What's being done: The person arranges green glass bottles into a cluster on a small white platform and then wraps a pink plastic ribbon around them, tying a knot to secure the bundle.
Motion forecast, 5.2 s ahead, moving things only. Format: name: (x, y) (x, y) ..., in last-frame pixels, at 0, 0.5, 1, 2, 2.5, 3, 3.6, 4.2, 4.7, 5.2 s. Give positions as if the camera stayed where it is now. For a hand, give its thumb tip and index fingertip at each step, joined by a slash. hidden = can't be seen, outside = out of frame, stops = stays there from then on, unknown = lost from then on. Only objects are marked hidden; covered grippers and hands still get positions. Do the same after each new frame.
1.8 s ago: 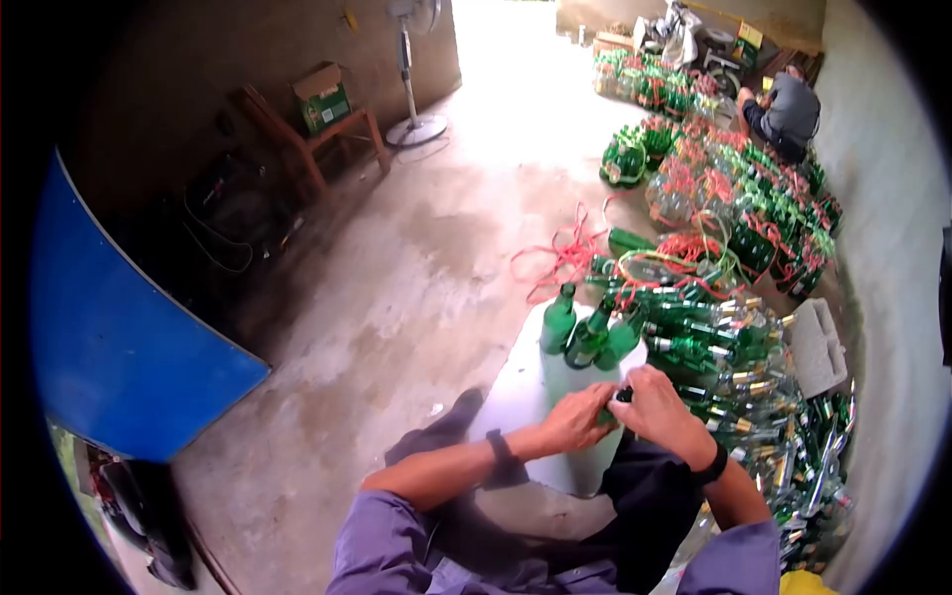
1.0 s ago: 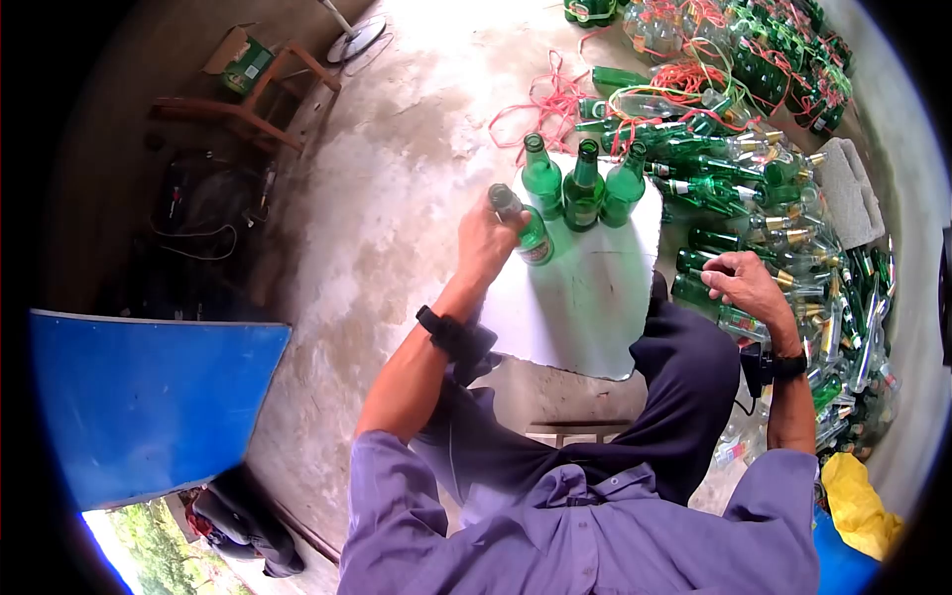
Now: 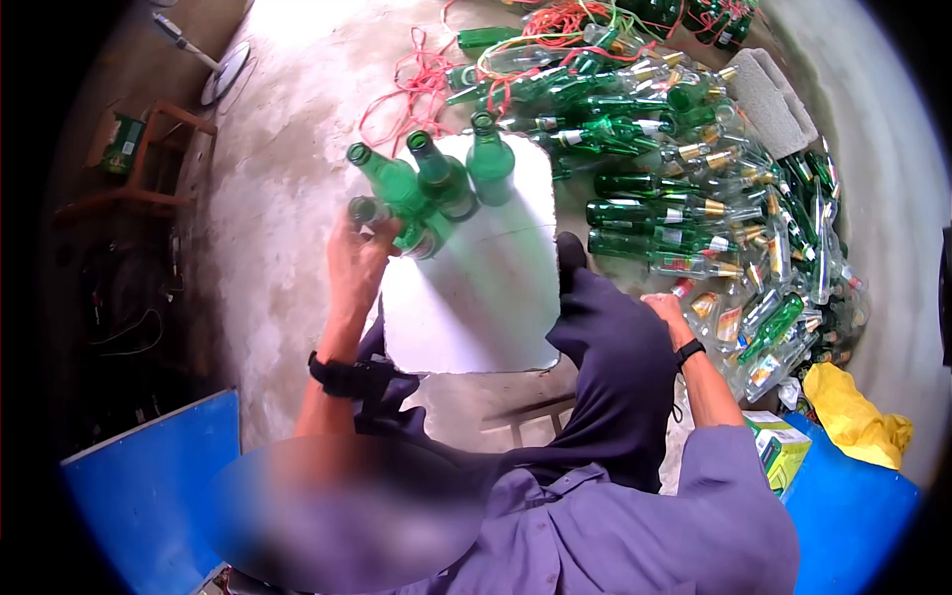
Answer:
green glass bottle with white label: (399, 231) (405, 216) (402, 216) (380, 233) (372, 233) (372, 234) (380, 230) (386, 228) stops
dark green glass bottle: (637, 186) (637, 186) (631, 184) (552, 233) (434, 251) (420, 248) (442, 236) (449, 228) (445, 227) (441, 227)
left hand: (395, 218)/(386, 206) (393, 216)/(380, 205) (396, 223)/(384, 214) (394, 234)/(369, 214) (397, 240)/(368, 218) (399, 241)/(369, 218) (410, 246)/(383, 227) (413, 247)/(395, 208) (408, 255)/(390, 212) (360, 254)/(352, 232)
right hand: (643, 293)/(643, 299) (693, 204)/(705, 197) (675, 176)/(680, 178) (587, 198)/(607, 174) (442, 216)/(451, 186) (420, 211)/(436, 185) (457, 262)/(458, 233) (459, 259)/(449, 228) (464, 257)/(466, 246) (655, 222)/(658, 232)

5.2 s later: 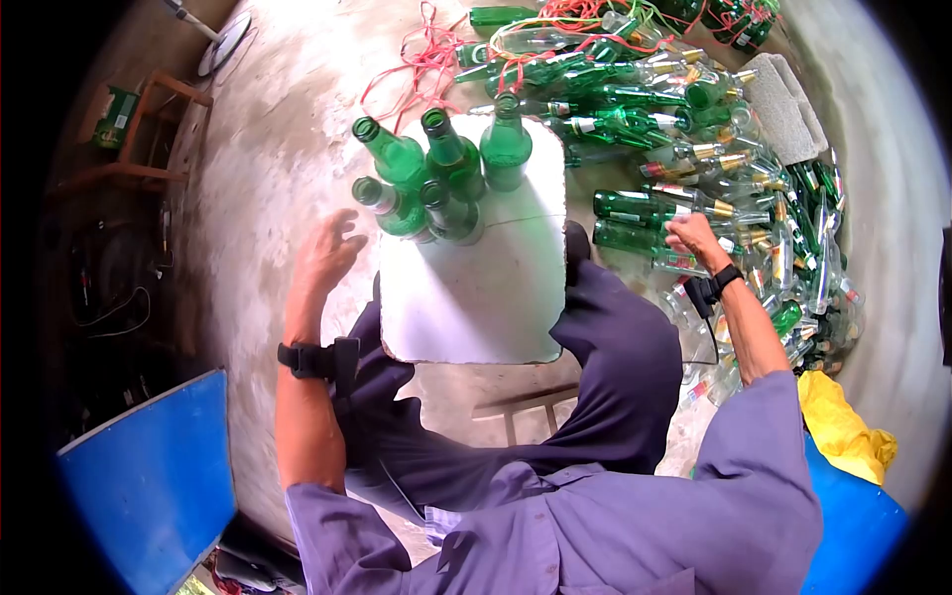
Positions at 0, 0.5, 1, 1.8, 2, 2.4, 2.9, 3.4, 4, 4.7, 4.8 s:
green glass bottle: (631, 238) (631, 238) (634, 238) (632, 245) (630, 243) (623, 231) (511, 214) (501, 203) stops
left hand: (360, 237)/(351, 213) (353, 232)/(343, 212) (362, 233)/(348, 219) (371, 238)/(360, 219) (373, 237)/(362, 219) (364, 229)/(365, 225) (367, 198)/(380, 210) (364, 174)/(395, 176) (377, 170)/(412, 160) (390, 164)/(412, 151) (388, 164)/(410, 152)
right hand: (666, 219)/(668, 230) (696, 255)/(702, 253) (688, 252)/(700, 237) (672, 268)/(682, 258) (659, 250)/(672, 243) (659, 223)/(672, 208) (547, 194)/(566, 169) (512, 203)/(534, 175) (524, 232)/(527, 141) (513, 232)/(513, 136) (515, 228)/(514, 137)

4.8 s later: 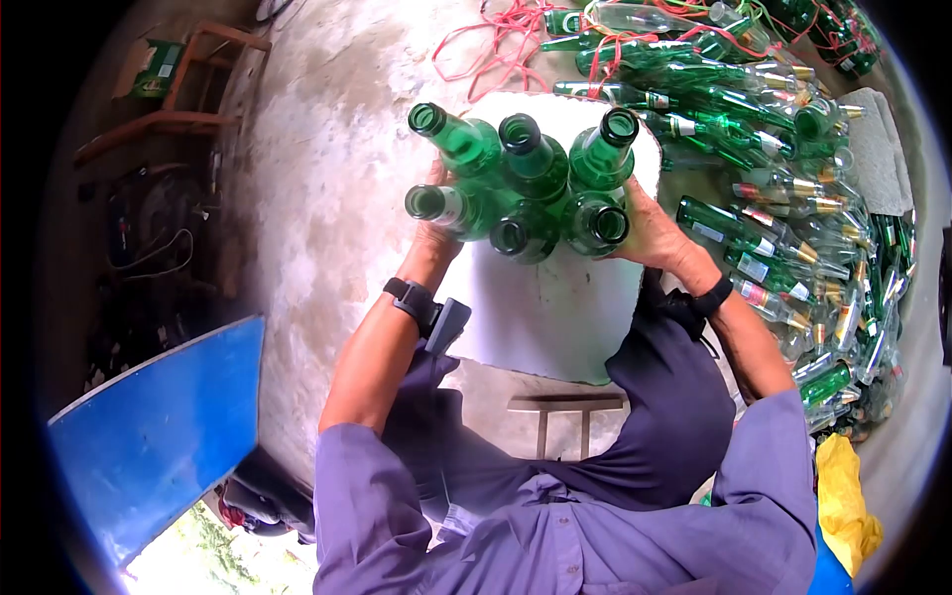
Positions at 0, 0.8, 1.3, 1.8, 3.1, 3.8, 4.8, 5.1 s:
green glass bottle with white label: (720, 226) (720, 226) (720, 226) (720, 226) (725, 244) (645, 425) (442, 324) (446, 299)
left hand: (455, 151)/(484, 137) (452, 237)/(467, 198) (456, 238)/(471, 193) (463, 230)/(475, 196) (458, 252)/(451, 246) (622, 424)/(606, 381) (485, 319)/(435, 296) (481, 292)/(436, 278)
right hand: (596, 247)/(613, 142) (597, 141)/(573, 133) (593, 144)/(564, 144) (625, 141)/(604, 134) (737, 267)/(749, 258) (727, 390)/(733, 387) (718, 419)/(729, 357) (756, 359)/(757, 328)

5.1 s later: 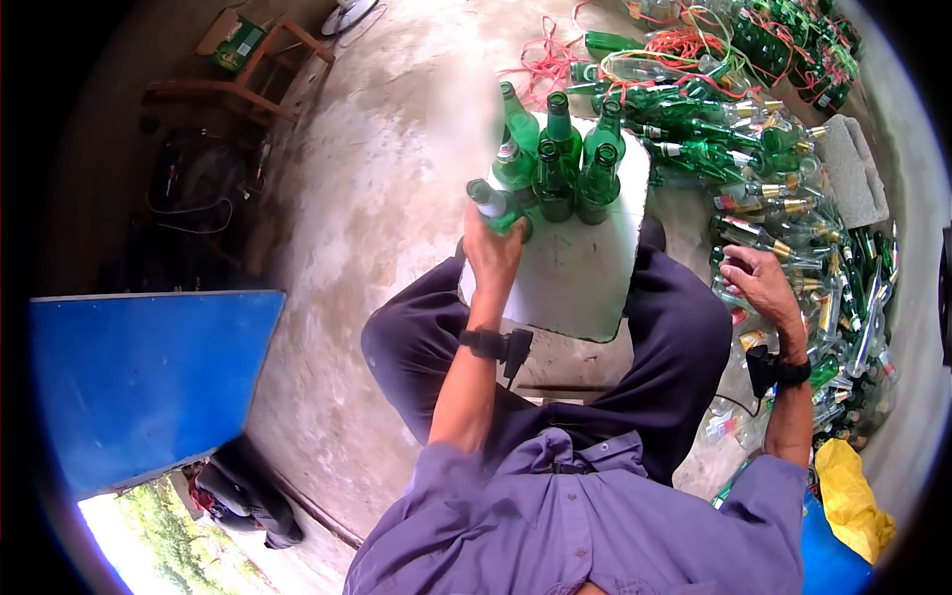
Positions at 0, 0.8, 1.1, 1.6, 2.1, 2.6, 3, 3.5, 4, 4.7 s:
green glass bottle with white label: hidden (677, 179) (677, 179) (677, 179) (653, 153) (658, 157) (669, 172) (685, 186) (663, 224) (550, 229)
left hand: (519, 216)/(490, 198) (521, 219)/(483, 193) (469, 218)/(446, 194) (452, 197)/(440, 180) (465, 190)/(454, 182) (461, 198)/(460, 193) (461, 205)/(465, 200) (464, 212)/(478, 209) (479, 220)/(494, 217) (480, 219)/(494, 218)
right hand: (726, 267)/(724, 253) (691, 336)/(687, 344) (714, 322)/(710, 326) (722, 202)/(728, 191) (677, 150)/(676, 143) (680, 155)/(679, 153) (701, 180)/(704, 178) (714, 181)/(724, 181) (692, 209)/(714, 207) (549, 210)/(568, 201)

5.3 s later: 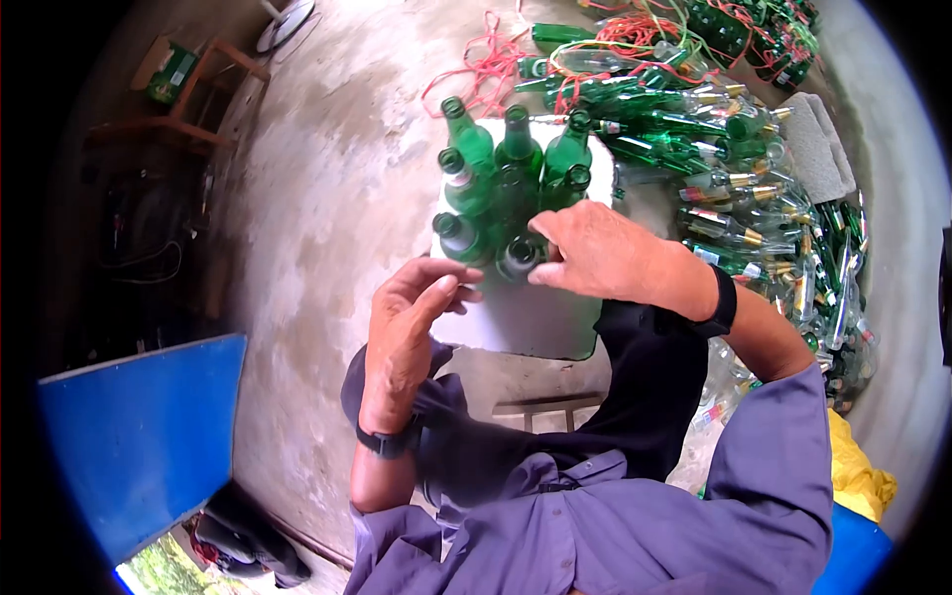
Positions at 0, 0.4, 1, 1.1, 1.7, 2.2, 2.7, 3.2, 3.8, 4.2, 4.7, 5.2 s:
green glass bottle: hidden hidden hidden hidden hidden (621, 207) (630, 204) (646, 210) (609, 274) (572, 276) (573, 252) (571, 251)
left hand: (451, 275)/(464, 269) (452, 276)/(463, 268) (461, 263)/(460, 265) (462, 264)/(461, 267) (457, 269)/(457, 270) (462, 268)/(459, 270) (464, 273)/(469, 267) (460, 284)/(474, 283) (434, 284)/(446, 280) (441, 287)/(452, 282) (412, 222)/(430, 222) (442, 209)/(456, 199)
right hand: (542, 267)/(556, 237) (645, 213)/(652, 208) (609, 202)/(608, 184) (611, 202)/(611, 185) (610, 206)/(614, 195) (623, 216)/(630, 208) (641, 227)/(653, 226) (675, 207)/(689, 212) (642, 236)/(672, 232) (582, 248)/(613, 240) (605, 255)/(603, 245) (602, 210)/(576, 215)

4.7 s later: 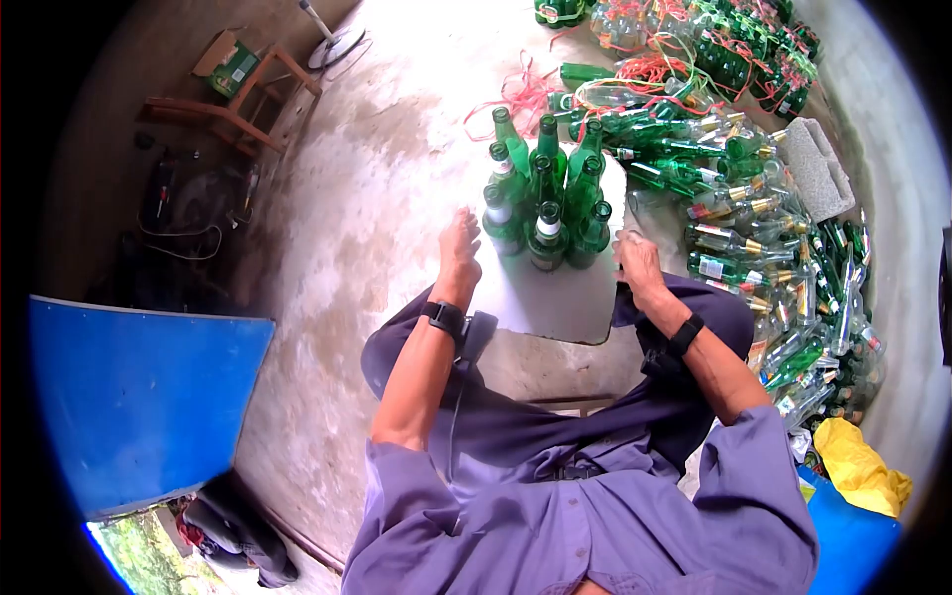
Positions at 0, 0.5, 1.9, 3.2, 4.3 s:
green glass bottle with white label: (723, 269) (723, 269) (723, 269) (715, 264) (707, 325)
left hand: (461, 204)/(473, 209) (485, 199)/(496, 193) (439, 202)/(454, 212) (445, 195)/(460, 196) (452, 199)/(470, 198)
right hand: (616, 234)/(615, 232) (614, 202)/(593, 213) (716, 168)/(686, 173) (756, 259)/(753, 264) (720, 316)/(731, 314)

